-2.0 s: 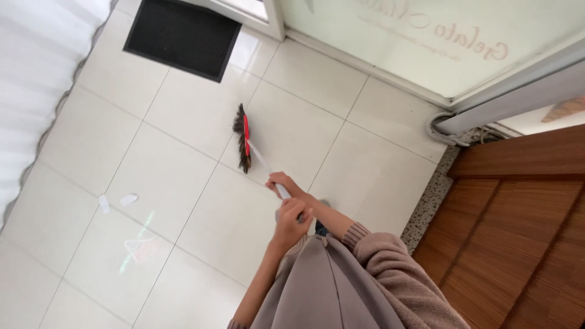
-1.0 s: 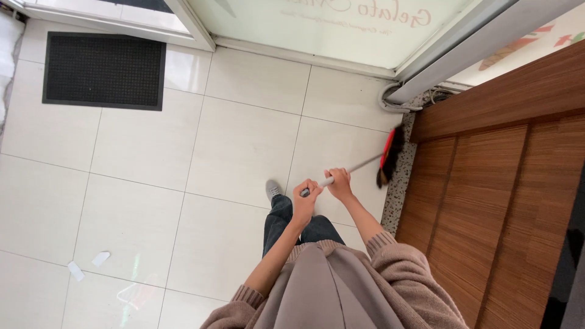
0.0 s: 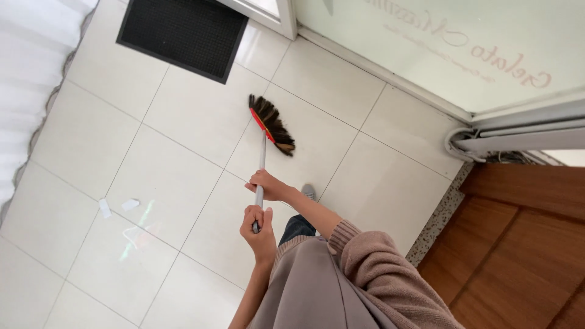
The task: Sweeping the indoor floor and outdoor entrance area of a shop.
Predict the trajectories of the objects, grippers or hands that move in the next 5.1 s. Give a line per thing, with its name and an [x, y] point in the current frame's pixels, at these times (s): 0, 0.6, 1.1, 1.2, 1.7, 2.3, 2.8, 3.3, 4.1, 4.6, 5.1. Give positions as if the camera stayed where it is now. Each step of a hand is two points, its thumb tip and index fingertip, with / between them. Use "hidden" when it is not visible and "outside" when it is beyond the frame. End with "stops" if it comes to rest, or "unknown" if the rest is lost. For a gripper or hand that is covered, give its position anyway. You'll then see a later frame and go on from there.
broom with red head and gray handle: [262, 160] [358, 208] [381, 179] [370, 167] [258, 181] [285, 197] [390, 181] [391, 120] [291, 122] [376, 108] [306, 93]
left hand: [271, 207]/[261, 231] [294, 201]/[287, 217] [343, 185]/[328, 198] [330, 183]/[318, 199] [265, 210]/[266, 236] [209, 292]/[210, 288] [365, 179]/[342, 182] [357, 139]/[339, 147] [260, 173]/[250, 200] [319, 135]/[322, 156] [300, 140]/[301, 153]
right hand: [245, 186]/[258, 190] [318, 212]/[317, 209] [345, 179]/[351, 186] [334, 174]/[341, 178] [246, 201]/[254, 201] [249, 214]/[263, 220] [365, 184]/[366, 184] [356, 133]/[363, 142] [267, 158]/[277, 162] [343, 132]/[349, 139] [292, 125]/[300, 128]

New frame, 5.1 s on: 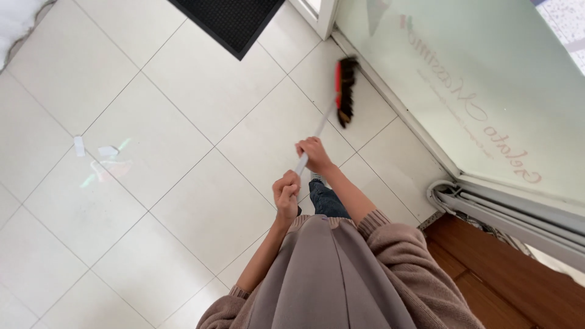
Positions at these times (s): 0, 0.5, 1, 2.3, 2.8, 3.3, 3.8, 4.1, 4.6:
broom with red head and gray handle: [319, 131] [270, 133] [261, 107] [346, 225] [242, 178] [212, 191] [355, 217] [357, 197] [250, 173]
left hand: [299, 185]/[295, 196] [222, 239]/[239, 236] [254, 168]/[267, 179] [327, 223]/[319, 234] [237, 224]/[233, 250] [201, 294]/[196, 305] [318, 229]/[300, 236] [319, 213]/[310, 217] [243, 225]/[234, 244]
right hand: [294, 149]/[301, 155] [255, 177]/[257, 174] [264, 141]/[272, 141] [329, 224]/[332, 223] [234, 188]/[237, 189] [204, 207]/[212, 214] [331, 207]/[335, 216] [331, 190]/[336, 197] [234, 185]/[244, 190]

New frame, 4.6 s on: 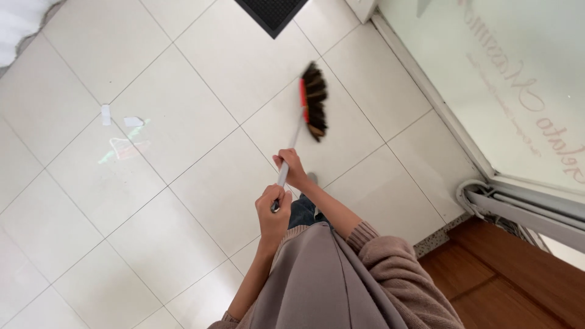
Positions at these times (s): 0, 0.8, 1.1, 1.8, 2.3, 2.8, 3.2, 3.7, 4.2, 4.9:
broom with red head and gray handle: [293, 142] [337, 240] [358, 249] [258, 138] [172, 97] [275, 30] [210, 46] [224, 32] [217, 19] [135, 21]
left hand: [288, 191]/[279, 209] [265, 254]/[265, 260] [334, 246]/[320, 254] [298, 192]/[289, 207] [123, 214]/[113, 227] [236, 80]/[224, 103] [207, 45]/[200, 78] [175, 87]/[157, 118] [216, 26]/[194, 48] [147, 39]/[134, 61]
right hand: [271, 157]/[280, 163] [288, 229]/[296, 236] [333, 229]/[333, 228] [265, 150]/[267, 153] [181, 133]/[192, 140] [274, 78]/[280, 78] [224, 86]/[236, 85] [211, 86]/[225, 86] [224, 47]/[235, 58] [170, 87]/[183, 82]

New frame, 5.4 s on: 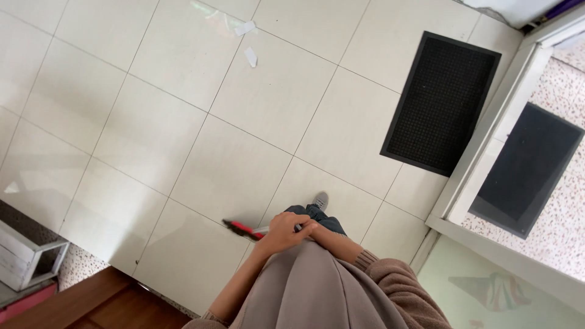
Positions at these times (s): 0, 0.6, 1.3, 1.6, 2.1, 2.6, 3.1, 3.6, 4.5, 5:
broom with red head and gray handle: [262, 229] [306, 125] [139, 168] [167, 147] [220, 90] [101, 150] [125, 119] [150, 36] [43, 17] [69, 70]
left hand: [314, 222]/[299, 234] [301, 181]/[286, 192] [154, 182]/[136, 193] [173, 170]/[161, 182] [182, 132]/[170, 150] [112, 165]/[100, 176] [146, 110]/[133, 121] [137, 38]/[121, 52] outside [52, 58]/[37, 71]
right hand: [266, 228]/[278, 229] [296, 154]/[306, 156] [173, 192]/[179, 191] [195, 173]/[205, 172] [233, 125]/[242, 126] [140, 183]/[152, 175] [158, 141]/[166, 139] [182, 75]/[191, 75] [86, 71]/[93, 72] [112, 105]/[121, 107]

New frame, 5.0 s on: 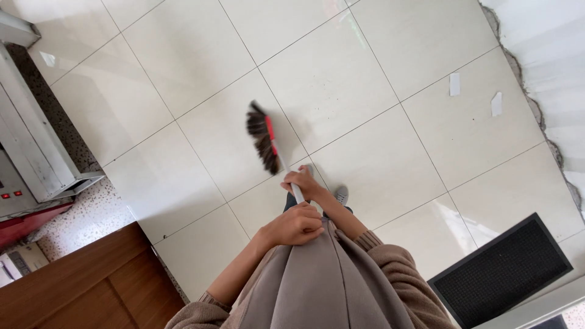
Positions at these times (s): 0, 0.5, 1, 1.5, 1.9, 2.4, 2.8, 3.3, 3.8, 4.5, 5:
broom with red head and gray handle: [284, 164] [385, 146] [329, 159] [276, 134] [378, 88] [473, 48] [345, 12] [329, 10] [451, 28] outside [339, 16]
left hand: [324, 227]/[303, 231] [358, 179]/[336, 185] [293, 233]/[275, 234] [327, 180]/[314, 187] [383, 130]/[373, 142] [450, 56]/[419, 81] [425, 59]/[415, 56] [378, 43]/[374, 50] [417, 33]/[423, 40] [388, 25]/[396, 32] [402, 29]/[402, 35]
right hand: [282, 184]/[288, 187] [356, 157]/[362, 164] [296, 172]/[304, 183] [277, 162]/[281, 160] [345, 114]/[350, 118] [406, 81]/[414, 90] [315, 78]/[326, 85] [319, 53]/[328, 56] [406, 64]/[414, 70] [316, 56]/[336, 49] [327, 58]/[332, 61]

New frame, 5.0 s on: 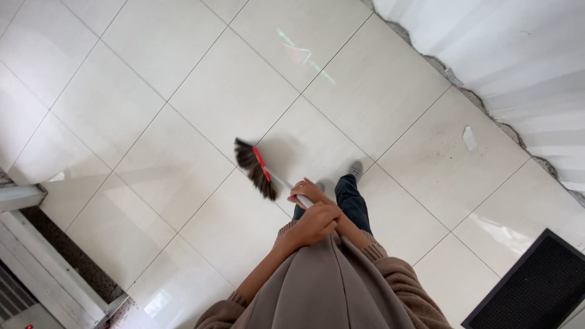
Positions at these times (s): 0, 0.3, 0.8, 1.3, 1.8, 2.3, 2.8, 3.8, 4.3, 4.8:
broom with red head and gray handle: [284, 185] [351, 138] [470, 127] [395, 59] [349, 17] [409, 13] [490, 49] [410, 10] [485, 50] outside
rectangular white paper scrap: [453, 78] [453, 78] [453, 78] [453, 78] [453, 78] [453, 78] [453, 78] [453, 78] outside outside
left hand: [334, 219]/[337, 221] [386, 202]/[389, 200] [466, 148]/[470, 164] [446, 125]/[461, 123] [385, 76]/[383, 80] [425, 76]/[421, 78] [511, 83]/[501, 86] [461, 46]/[452, 50] [500, 63]/[499, 65] [491, 8]/[496, 15]
right hand: [288, 200]/[294, 199] [342, 157]/[344, 160] [421, 134]/[424, 146] [361, 94]/[372, 98] [337, 52]/[343, 52] [387, 42]/[390, 44] [453, 82]/[456, 86] [384, 50]/[385, 52] [444, 79]/[444, 83] [418, 44]/[422, 55]

